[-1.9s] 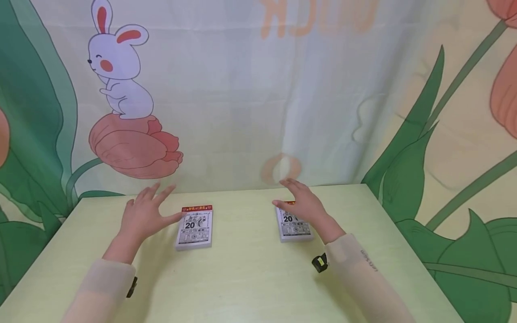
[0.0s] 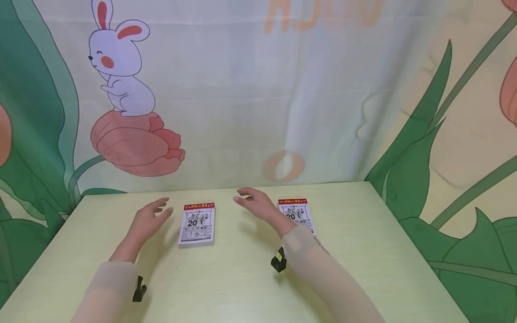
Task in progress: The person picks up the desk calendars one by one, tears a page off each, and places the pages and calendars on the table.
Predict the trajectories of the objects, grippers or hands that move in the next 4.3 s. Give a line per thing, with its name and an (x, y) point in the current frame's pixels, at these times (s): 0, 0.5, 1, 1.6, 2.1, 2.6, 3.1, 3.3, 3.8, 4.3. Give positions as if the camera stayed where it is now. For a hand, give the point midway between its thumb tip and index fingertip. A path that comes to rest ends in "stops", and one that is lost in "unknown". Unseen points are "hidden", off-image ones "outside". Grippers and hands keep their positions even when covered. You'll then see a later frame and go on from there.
right hand: (238, 192) (233, 191) (230, 189) (230, 189) (228, 193) (225, 197) (221, 198) stops

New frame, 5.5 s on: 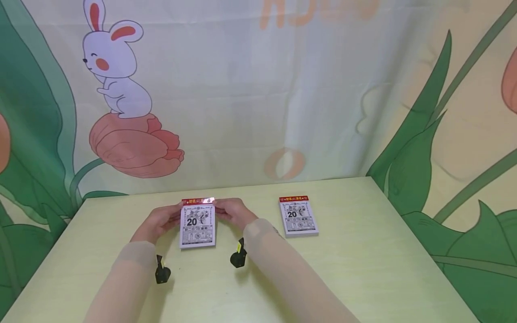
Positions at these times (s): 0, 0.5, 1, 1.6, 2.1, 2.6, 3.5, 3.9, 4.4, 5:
tear-off desk calendar with red header: (198, 223) (196, 222) (196, 221) (195, 217) (194, 212) (194, 210) (190, 208) (190, 206) stops
left hand: (190, 201) (190, 201) (189, 200) (185, 196) (185, 190) (187, 187) (183, 185) (181, 183) stops
right hand: (217, 200) (215, 199) (215, 198) (213, 194) (213, 189) (214, 187) (212, 186) (215, 185) (220, 185) (222, 188)

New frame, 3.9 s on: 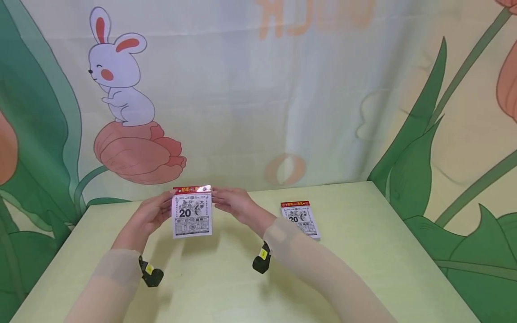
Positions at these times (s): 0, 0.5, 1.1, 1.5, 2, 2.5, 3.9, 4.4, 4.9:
right hand: (216, 190) (221, 190) (224, 194) (216, 204) (206, 214) (198, 221) (196, 221) (196, 224) (197, 226)

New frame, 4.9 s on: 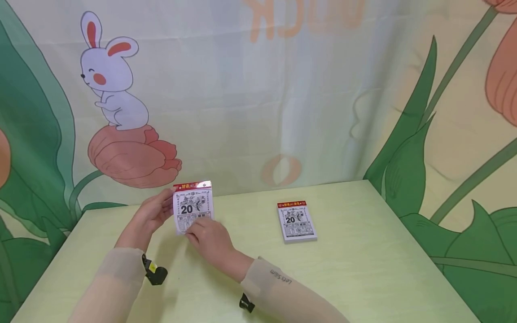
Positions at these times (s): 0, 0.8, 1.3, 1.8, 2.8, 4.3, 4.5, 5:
thin calendar page numbered 20: hidden hidden (196, 211) (198, 211) (193, 208) (215, 199) stops
right hand: (193, 228) (198, 227) (200, 227) (202, 227) (203, 228) (229, 208) stops

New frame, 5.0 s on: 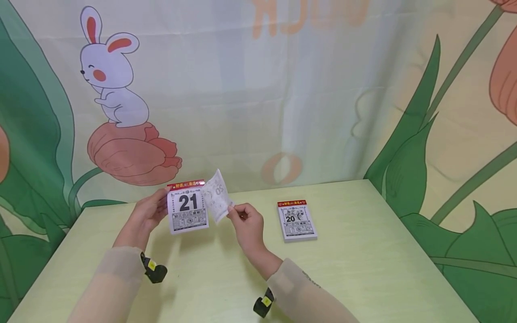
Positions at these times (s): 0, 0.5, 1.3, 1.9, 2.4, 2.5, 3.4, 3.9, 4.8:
thin calendar page numbered 20: (217, 196) (217, 196) (220, 196) (226, 195) (232, 196) (236, 196) (249, 202) (254, 203) (251, 207)
left hand: (178, 186) (178, 186) (177, 186) (178, 187) (177, 189) (177, 189) (178, 191) (179, 194) (183, 197)
right hand: (232, 206) (234, 206) (238, 204) (243, 204) (248, 202) (251, 201) (259, 204) (261, 204) (259, 209)

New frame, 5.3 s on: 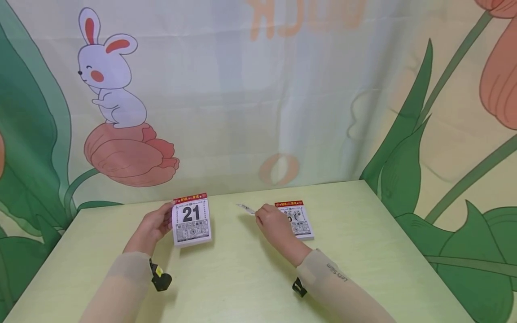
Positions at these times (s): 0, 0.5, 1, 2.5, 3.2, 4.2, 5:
tear-off desk calendar with red header: (192, 220) (193, 223) (194, 224) (198, 228) stops
thin calendar page numbered 20: (248, 210) (244, 216) (241, 221) (243, 224) stops
left hand: (183, 200) (185, 202) (186, 204) (190, 207) stops
right hand: (256, 212) (253, 217) (250, 221) (246, 230) (246, 231) stops

